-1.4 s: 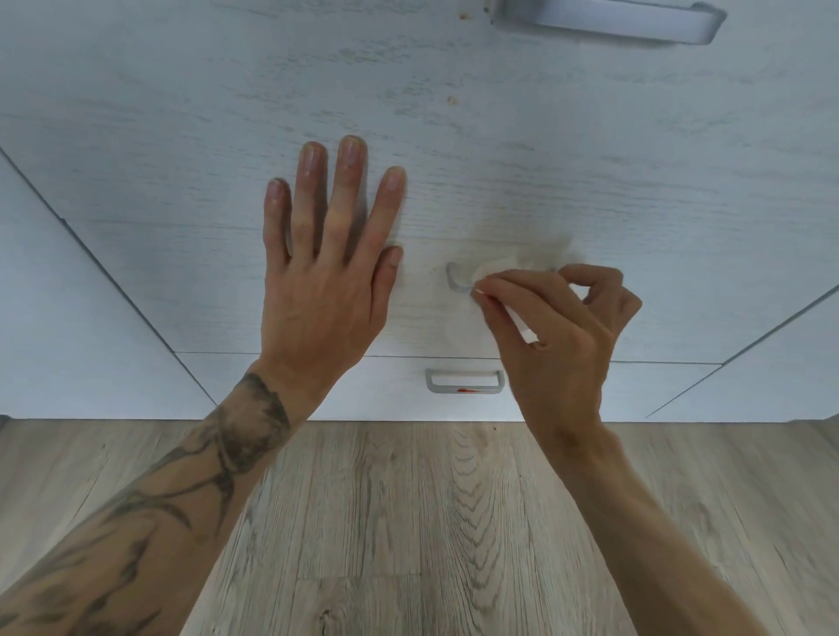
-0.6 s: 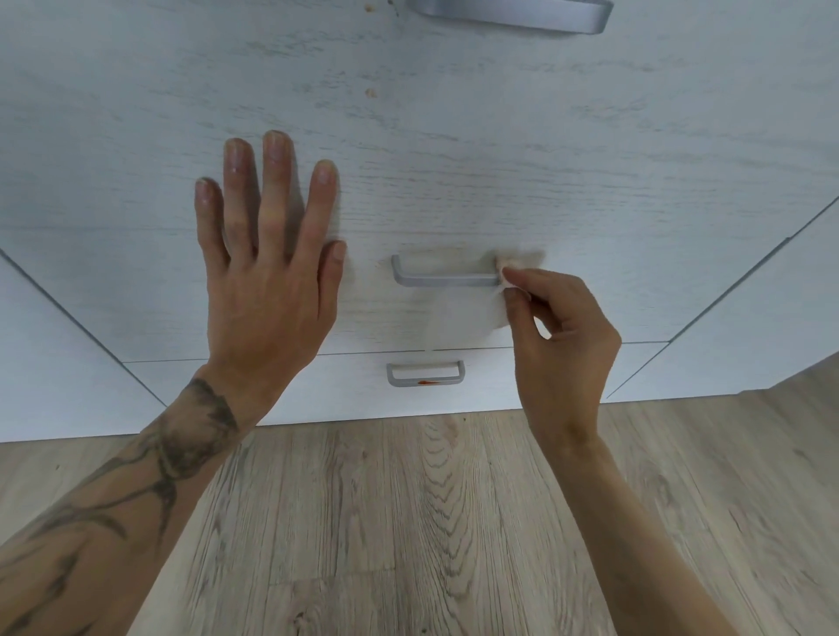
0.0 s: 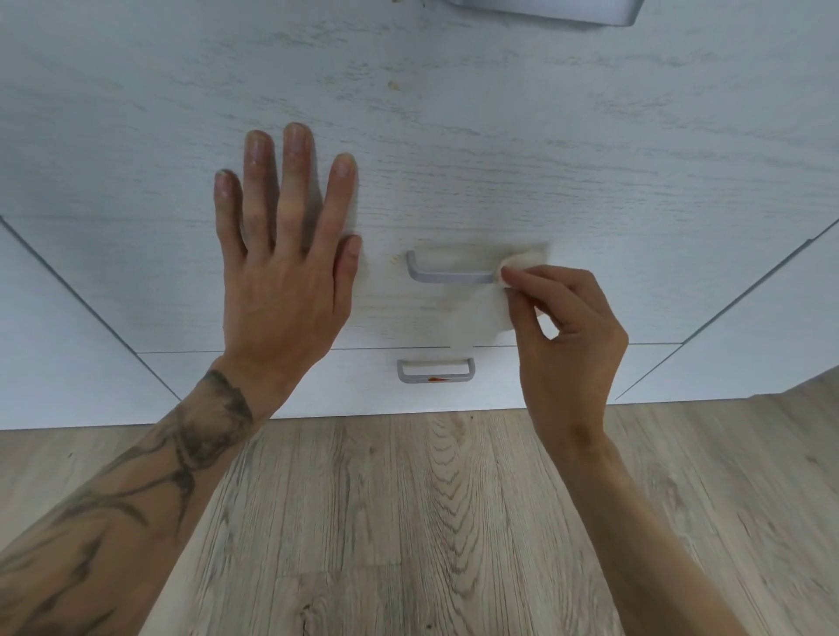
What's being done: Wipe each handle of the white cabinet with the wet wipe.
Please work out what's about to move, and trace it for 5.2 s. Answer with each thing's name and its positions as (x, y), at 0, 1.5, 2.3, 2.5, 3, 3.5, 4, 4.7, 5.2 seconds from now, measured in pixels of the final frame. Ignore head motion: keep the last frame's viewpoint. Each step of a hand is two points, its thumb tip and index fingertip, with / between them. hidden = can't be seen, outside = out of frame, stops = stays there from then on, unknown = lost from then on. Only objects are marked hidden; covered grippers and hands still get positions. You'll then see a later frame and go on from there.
white wet wipe: (496, 296) (456, 390) (419, 395) (441, 393) (412, 392) (430, 387) (406, 381) (407, 387) (419, 380)
left hand: (342, 229)/(314, 154) (357, 311)/(315, 252) stops
right hand: (513, 292)/(506, 273) (460, 381)/(451, 369) (418, 383)/(417, 372) (444, 383)/(443, 373) (411, 382)/(410, 374) (437, 386)/(437, 373) (408, 380)/(407, 379) (403, 374)/(402, 376) (417, 375)/(421, 375)

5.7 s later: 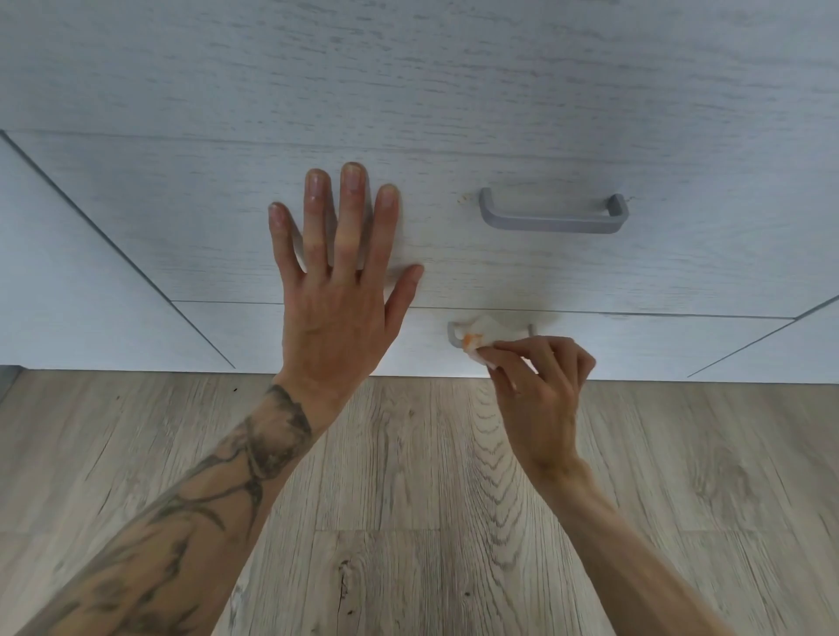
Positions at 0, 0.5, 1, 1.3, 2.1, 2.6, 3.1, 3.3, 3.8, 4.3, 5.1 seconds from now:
white wet wipe: (478, 337) (533, 336) (531, 338) (534, 339) (437, 333) (485, 354) (386, 281) (171, 156) hidden hidden hidden
left hand: (410, 261)/(368, 191) (406, 260)/(361, 188) (406, 258)/(359, 187) (407, 257)/(358, 187) (403, 259)/(361, 186) (395, 264)/(362, 187) (268, 251)/(225, 133) outside unknown
right hand: (497, 355)/(494, 347) (548, 341)/(542, 328) (547, 337)/(543, 326) (548, 332)/(545, 322) (440, 343)/(433, 331) (492, 349)/(489, 341) (403, 285)/(396, 267) (205, 147)/(172, 117) unknown

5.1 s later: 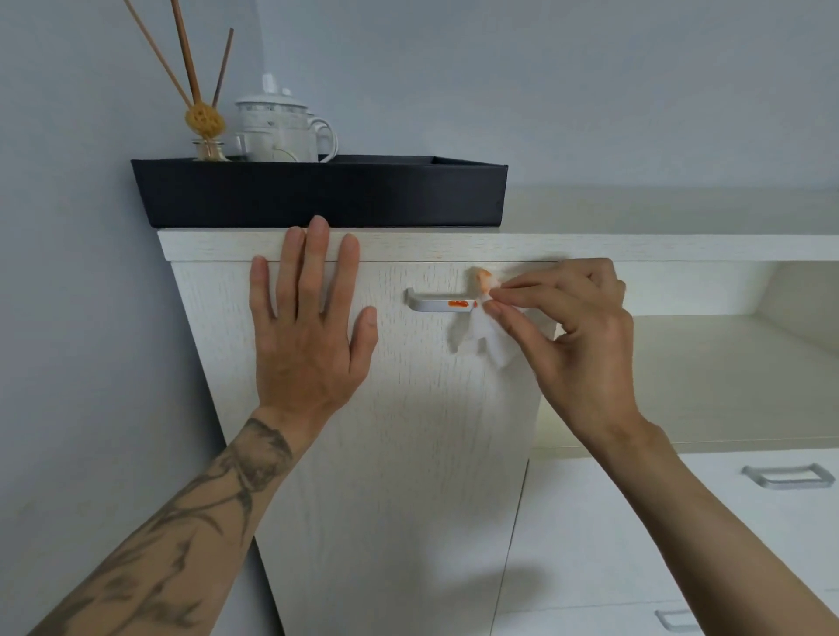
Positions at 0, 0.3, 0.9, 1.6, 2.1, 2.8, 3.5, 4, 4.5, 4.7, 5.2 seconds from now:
white wet wipe: (486, 320) (460, 318) (434, 317) (439, 319) (498, 312) (411, 293) (412, 295) (475, 309) (406, 295) (418, 304) (513, 298)
right hand: (495, 305)/(497, 294) (467, 301)/(470, 295) (440, 302)/(443, 288) (442, 304)/(446, 291) (508, 306)/(509, 295) (408, 294)/(413, 287) (403, 287)/(411, 282) (482, 298)/(485, 296) (413, 304)/(416, 293) (442, 306)/(438, 304) (528, 311)/(524, 297)

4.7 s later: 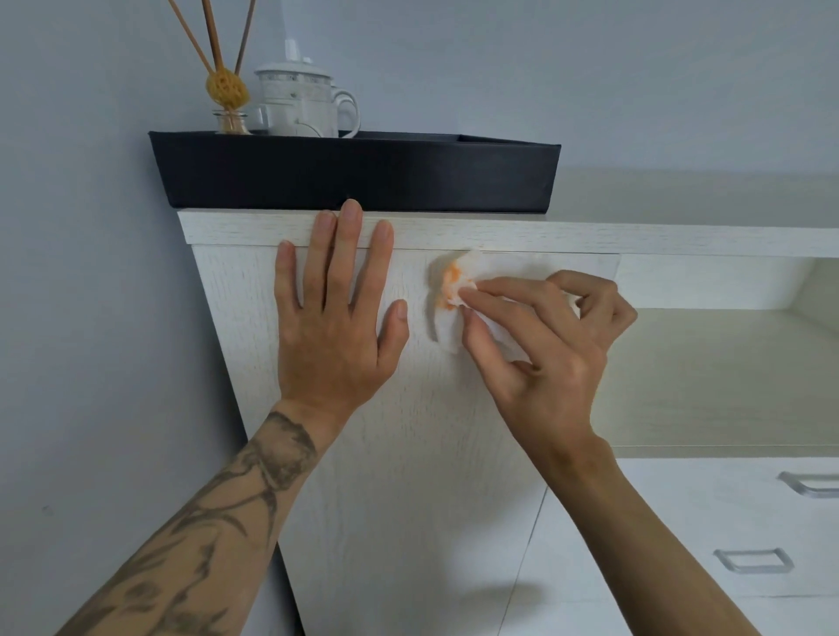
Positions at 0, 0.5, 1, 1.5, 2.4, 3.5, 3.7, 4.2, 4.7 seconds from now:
white wet wipe: (455, 296) (557, 292) (571, 288) (506, 273) (502, 254) hidden hidden hidden hidden
right hand: (482, 300)/(476, 297) (572, 307)/(569, 291) (582, 306)/(574, 301) (507, 312)/(501, 298) (510, 272)/(514, 266) unknown

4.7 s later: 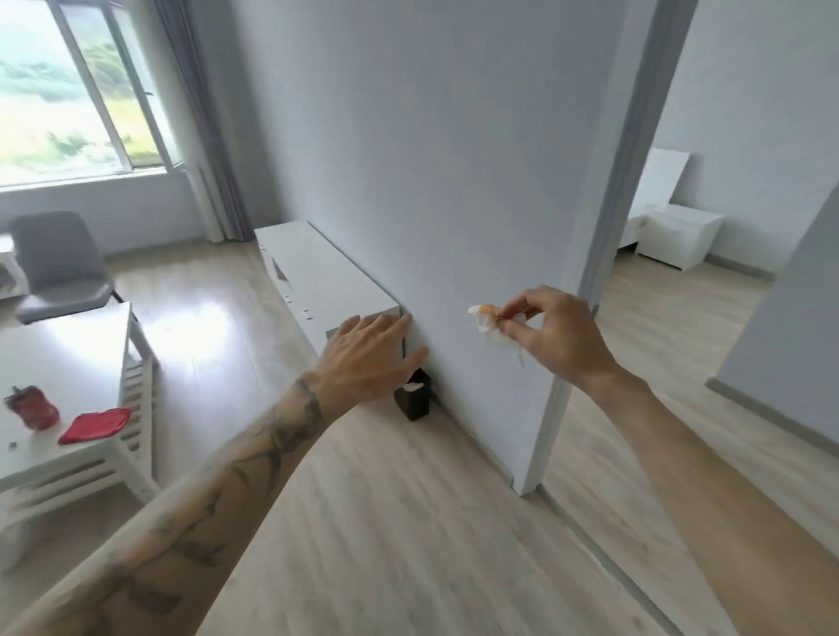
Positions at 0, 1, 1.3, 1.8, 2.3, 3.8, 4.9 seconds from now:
white wet wipe: (492, 325) (245, 205) (239, 196) (251, 189) (274, 212) (309, 316) (308, 315)
left hand: (425, 344)/(412, 315) (209, 209)/(205, 198) (211, 198)/(209, 190) (237, 188)/(240, 182) (268, 209)/(278, 205) (307, 299)/(312, 294) (308, 300)/(313, 294)
right hand: (497, 328)/(501, 326) (247, 203)/(247, 202) (240, 195)/(241, 193) (252, 188)/(253, 187) (275, 213)/(275, 212) (306, 317)/(310, 318) (308, 314)/(309, 314)

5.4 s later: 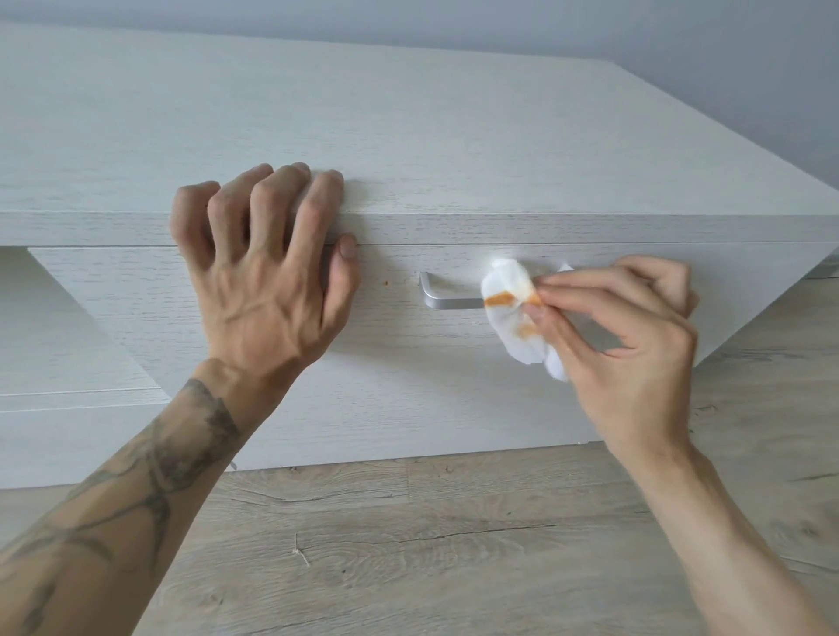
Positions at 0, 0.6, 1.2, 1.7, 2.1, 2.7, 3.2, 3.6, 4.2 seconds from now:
white wet wipe: (515, 312) (490, 317) (481, 312) (425, 298) (425, 290) (419, 299) (463, 311) (544, 315) (528, 320)
right hand: (532, 300)/(536, 291) (525, 297)/(510, 292) (499, 294)/(500, 289) (433, 283)/(434, 291) (432, 271)/(434, 299) (434, 275)/(439, 299) (480, 296)/(484, 308) (576, 300)/(571, 281) (565, 310)/(562, 291)

